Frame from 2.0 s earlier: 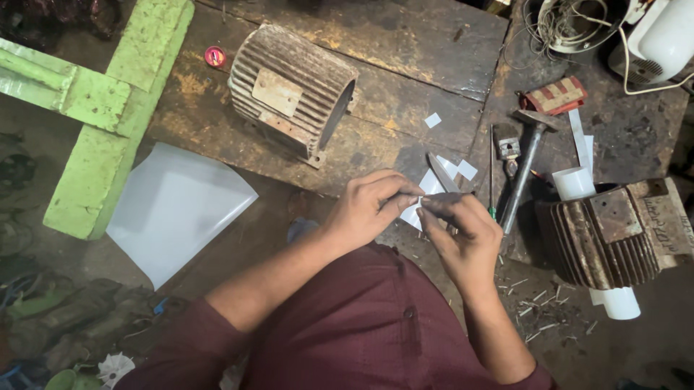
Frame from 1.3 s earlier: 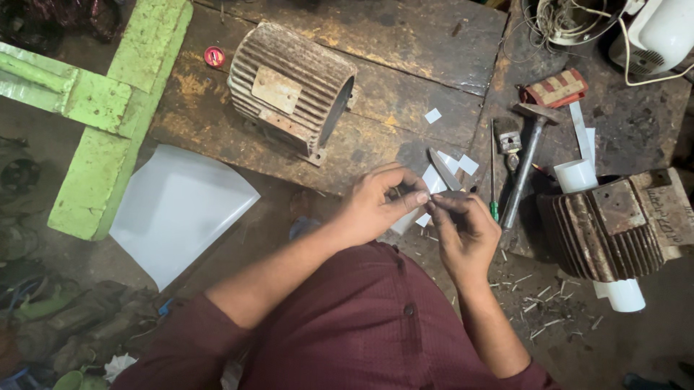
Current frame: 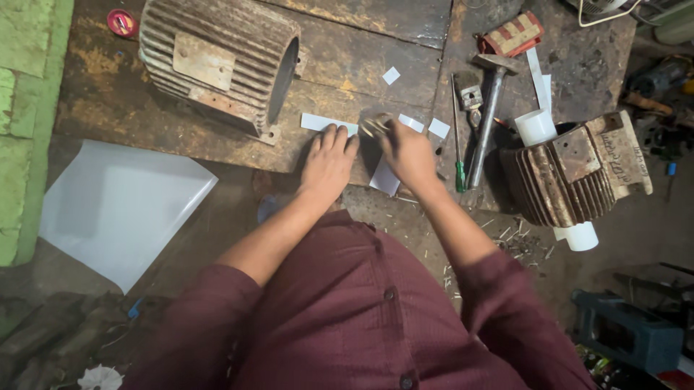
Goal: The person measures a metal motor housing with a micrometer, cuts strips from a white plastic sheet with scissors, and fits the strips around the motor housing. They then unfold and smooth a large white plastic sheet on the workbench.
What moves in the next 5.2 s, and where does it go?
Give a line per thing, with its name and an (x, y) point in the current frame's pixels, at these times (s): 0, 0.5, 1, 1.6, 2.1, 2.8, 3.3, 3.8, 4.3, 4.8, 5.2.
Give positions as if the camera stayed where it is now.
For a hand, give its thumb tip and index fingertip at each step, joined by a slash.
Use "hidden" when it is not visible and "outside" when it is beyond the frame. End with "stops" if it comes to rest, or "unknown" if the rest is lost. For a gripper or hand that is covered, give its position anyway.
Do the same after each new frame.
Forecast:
ribbed metal motor housing: (219, 62) (219, 62) (219, 62) (219, 62) (219, 62) (219, 62) (219, 62) (219, 62) (234, 58) (271, 75) (225, 46)
brass-handled scissors: (382, 130) (374, 127) (380, 120) (410, 125) stops
narrow white plastic strip: (329, 125) (330, 125) (328, 123) (321, 142) (283, 96) (286, 94) (289, 93) (279, 86) (273, 87) (267, 88) (262, 89)
left hand: (349, 155)/(355, 132) (349, 158)/(355, 131) (353, 150)/(360, 136) (317, 137)/(316, 123) (246, 177)/(234, 156) (231, 181)/(221, 164) (224, 187)/(215, 172) (212, 191)/(204, 176) (180, 160)/(176, 149) (173, 78)/(176, 65) (200, 63)/(202, 49)
right hand: (380, 137)/(388, 124) (361, 125)/(368, 109) (380, 119)/(381, 99) (327, 160)/(329, 130) (282, 104)/(286, 82) (276, 93)/(277, 76) (287, 106)/(291, 79) (288, 103)/(291, 88) (300, 113)/(298, 93) (332, 123)/(327, 115) (346, 125)/(339, 117)

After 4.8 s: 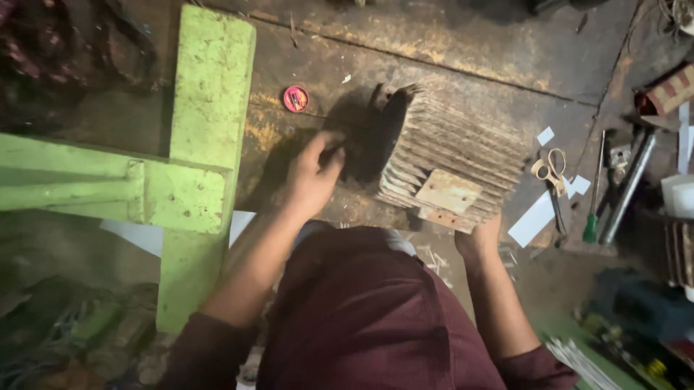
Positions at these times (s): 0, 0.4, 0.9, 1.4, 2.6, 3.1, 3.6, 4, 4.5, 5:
ribbed metal motor housing: (453, 158) (441, 153) (440, 151) (445, 155) (452, 167) (435, 157) (436, 164) stops
brass-handled scissors: (556, 185) (556, 185) (556, 185) (556, 185) (556, 185) (556, 185) (556, 185) (559, 181) (544, 218) (539, 264)
narrow white plastic strip: (424, 153) (417, 152) (428, 157) hidden hidden hidden hidden (335, 135) (426, 230) (560, 255)
left hand: (342, 152)/(340, 135) (368, 135)/(365, 116) (382, 151)/(382, 135) (385, 149)/(382, 140) (380, 138)/(393, 116) (379, 127)/(380, 107) (345, 103)/(353, 94) (334, 128)/(315, 105) (430, 231)/(431, 227) (578, 262)/(561, 250)
right hand: (481, 184)/(469, 170) (501, 191)/(486, 176) (502, 197)/(490, 176) (498, 188)/(484, 174) (466, 155)/(453, 145) (431, 185)/(429, 168) (501, 190)/(524, 165) (555, 182)/(575, 165) (554, 235)/(552, 222) (529, 294)/(522, 279)

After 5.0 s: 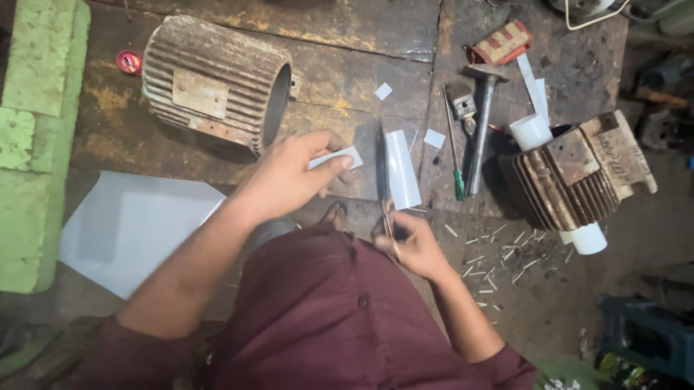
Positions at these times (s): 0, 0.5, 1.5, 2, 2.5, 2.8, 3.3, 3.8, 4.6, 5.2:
brass-handled scissors: (387, 211) (393, 213) (403, 197) (391, 217) (408, 190) (425, 168) (430, 177) (430, 177) (429, 171) (433, 182)
narrow white plastic strip: (336, 159) (353, 154) (361, 170) (362, 180) (354, 168) (362, 191) (368, 194) (361, 220) (331, 131) (329, 141)
left hand: (347, 161)/(345, 159) (370, 159)/(366, 157) (368, 171)/(366, 169) (374, 178)/(372, 182) (359, 177)/(348, 169) (366, 195)/(364, 176) (361, 192)/(364, 182) (372, 192)/(374, 180) (365, 158)/(368, 151) (345, 171)/(352, 148)
right hand: (375, 241)/(378, 233) (384, 254)/(394, 246) (395, 228)/(405, 230) (393, 257)/(384, 247) (408, 212)/(417, 213) (413, 191)/(415, 179) (375, 206)/(380, 195) (379, 198)/(386, 192) (420, 196)/(418, 178) (445, 198)/(432, 187)

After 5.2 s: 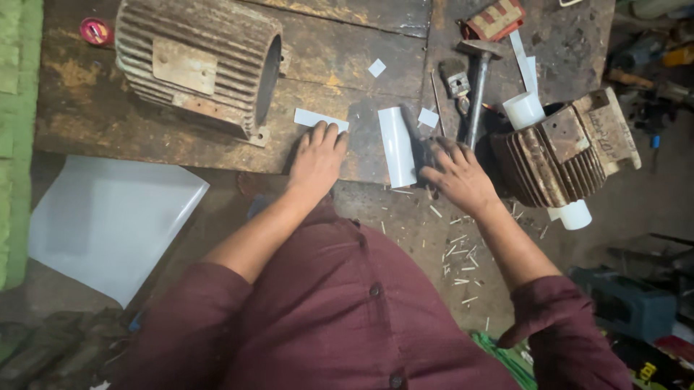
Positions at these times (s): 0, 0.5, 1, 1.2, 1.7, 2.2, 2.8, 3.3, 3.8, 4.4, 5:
ribbed metal motor housing: (200, 66) (200, 66) (200, 66) (200, 66) (200, 66) (200, 66) (200, 66) (200, 66) (200, 66) (246, 67) (200, 46)
brass-handled scissors: (426, 163) (366, 125) (364, 123) (371, 114) (378, 101) (393, 121) stops
narrow white plastic strip: (321, 121) (321, 120) (323, 120) (324, 119) (321, 117) (319, 133) (273, 95) (267, 92) (277, 93) (274, 96) (271, 98)
left hand: (338, 152)/(345, 128) (343, 149)/(348, 122) (342, 146)/(345, 133) (344, 143)/(350, 128) (347, 135)/(356, 118) (309, 133)/(305, 120) (177, 185)/(174, 175) (159, 187)/(156, 179) (137, 197)/(133, 188) (113, 112)/(110, 101) (202, 69)/(206, 63)
right hand: (439, 178)/(426, 167) (352, 120)/(361, 104) (366, 124)/(362, 110) (359, 111)/(368, 100) (365, 98)/(370, 83) (319, 149)/(324, 119) (264, 96)/(263, 81) (264, 100)/(271, 73) (278, 106)/(280, 88) (332, 101)/(322, 97) (359, 122)/(340, 117)

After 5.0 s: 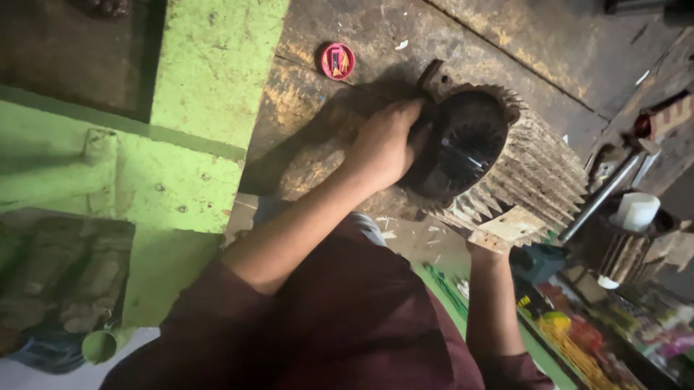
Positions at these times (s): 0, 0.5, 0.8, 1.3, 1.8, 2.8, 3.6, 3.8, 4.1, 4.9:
ribbed metal motor housing: (493, 163) (498, 163) (497, 165) (500, 172) (471, 156) (499, 178) (484, 168) (503, 179) (535, 203) (535, 203)
brass-handled scissors: (546, 195) (546, 195) (546, 195) (546, 195) (546, 195) (546, 195) (546, 195) (546, 195) (546, 195) (527, 199)
narrow white plastic strip: (462, 154) (467, 160) (465, 159) hidden hidden hidden hidden hidden hidden (388, 59)
left hand: (427, 126)/(425, 111) (441, 138)/(440, 125) (437, 129)/(437, 121) (410, 150)/(408, 133) (344, 122)/(351, 91) (393, 146)/(391, 103) (376, 112)/(379, 86) (388, 117)/(393, 86) (357, 99)/(373, 79) (379, 78)/(388, 44)
right hand: (529, 201)/(501, 175) (528, 206)/(504, 178) (528, 200)/(506, 169) (485, 183)/(473, 168) (463, 165)/(468, 143) (459, 157)/(471, 143) (435, 162)/(438, 144) (441, 166)/(443, 148) (496, 198)/(525, 177) (517, 210)/(538, 206)

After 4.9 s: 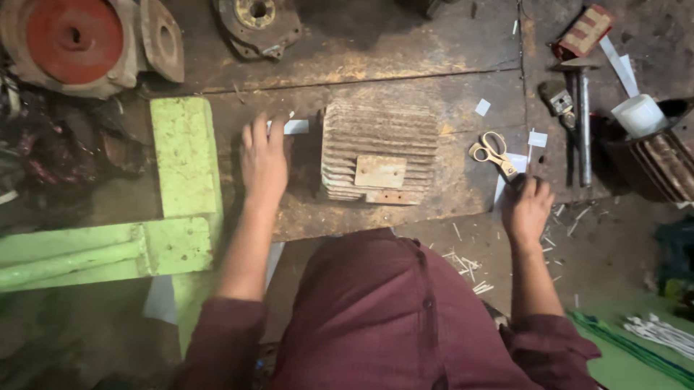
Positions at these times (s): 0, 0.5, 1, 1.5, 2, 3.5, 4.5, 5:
ribbed metal motor housing: (378, 154) (378, 154) (378, 154) (378, 154) (379, 151) (576, 110) (608, 53) (596, 64)
brass-handled scissors: (505, 166) (502, 175) (379, 164) (243, 183) (262, 182) stops
narrow white plastic strip: (287, 127) (280, 114) (334, 214) (317, 195) (302, 180) (517, 152) (574, 81) (424, 146)
wide white plastic strip: (507, 179) (496, 197) (387, 183) (265, 192) (243, 207) stops
left hand: (291, 139)/(280, 119) (274, 119)/(270, 112) (345, 222)/(339, 190) (260, 190)/(240, 187) (317, 180)/(297, 166) (544, 158)/(517, 138) (597, 90)/(566, 73) (444, 145)/(424, 149)
right hand: (506, 181)/(523, 166) (488, 198)/(514, 190) (410, 212)/(427, 186) (412, 181)/(429, 168) (399, 185)/(415, 180) (601, 132)/(594, 134) (670, 37)/(658, 55) (634, 63)/(657, 58)

